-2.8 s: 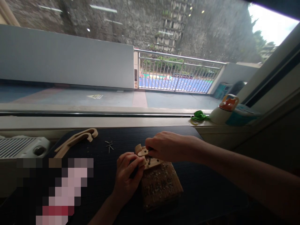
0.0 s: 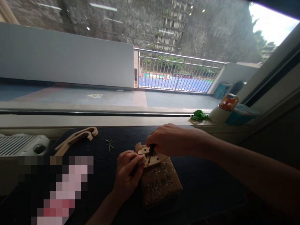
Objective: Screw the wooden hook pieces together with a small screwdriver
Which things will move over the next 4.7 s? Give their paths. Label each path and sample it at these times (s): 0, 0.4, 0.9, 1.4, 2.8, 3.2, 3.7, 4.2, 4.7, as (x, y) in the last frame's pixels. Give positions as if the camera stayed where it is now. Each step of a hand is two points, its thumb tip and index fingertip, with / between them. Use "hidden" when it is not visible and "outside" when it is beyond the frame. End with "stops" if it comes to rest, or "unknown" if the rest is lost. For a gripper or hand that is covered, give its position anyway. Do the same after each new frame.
small black-handled screwdriver: (151, 152) (151, 152) (151, 153) (150, 153) (151, 153) (159, 146) (159, 145) stops
wooden double-hook assembly: (150, 156) (150, 156) (150, 157) (150, 156) (150, 156) (158, 149) (156, 148) stops
left hand: (141, 164)/(144, 157) (141, 164)/(144, 157) (141, 163)/(144, 156) (141, 164)/(143, 157) (141, 165)/(144, 157) (150, 153)/(152, 146) (147, 155)/(148, 146) stops
right hand: (158, 147)/(157, 151) (155, 148)/(158, 151) (156, 149)/(155, 154) (154, 147)/(158, 150) (156, 149)/(155, 151) (162, 140)/(159, 141) (160, 138)/(159, 139) (160, 140)/(158, 141) (158, 140)/(157, 140)

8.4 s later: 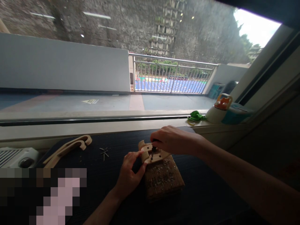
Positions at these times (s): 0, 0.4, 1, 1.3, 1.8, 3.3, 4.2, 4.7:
small black-handled screwdriver: (154, 149) (154, 149) (154, 151) (155, 149) (154, 151) (157, 155) (155, 153) (157, 156)
left hand: (144, 162)/(144, 153) (144, 162)/(144, 153) (145, 163)/(144, 153) (144, 163)/(144, 153) (144, 162)/(144, 153) (147, 164)/(145, 156) (146, 166)/(148, 162) (148, 168)/(151, 161)
right hand: (154, 143)/(157, 147) (157, 144)/(156, 147) (155, 144)/(158, 147) (159, 144)/(159, 147) (155, 144)/(156, 145) (160, 149)/(158, 148) (157, 149)/(155, 149) (159, 154)/(159, 155)

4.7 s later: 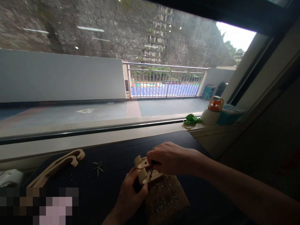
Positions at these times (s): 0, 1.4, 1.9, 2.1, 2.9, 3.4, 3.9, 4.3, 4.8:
right hand: (155, 165)/(154, 166) (156, 162)/(155, 165) (157, 163)/(153, 163) (157, 162)/(154, 165) (155, 161)/(152, 165) (156, 162)/(151, 164) (151, 160)/(150, 162) (155, 162)/(152, 164) (153, 161)/(151, 162)

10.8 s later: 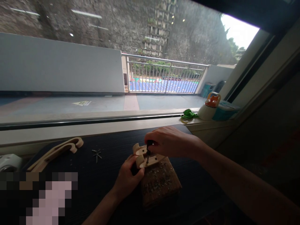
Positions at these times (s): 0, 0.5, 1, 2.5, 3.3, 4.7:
small black-handled screwdriver: (149, 151) (149, 152) (159, 154) (151, 152) (157, 142) (149, 159)
right hand: (151, 147)/(149, 147) (149, 145)/(150, 147) (164, 163)/(158, 159) (151, 146)/(152, 146) (154, 142)/(154, 141) (155, 155)/(154, 160)

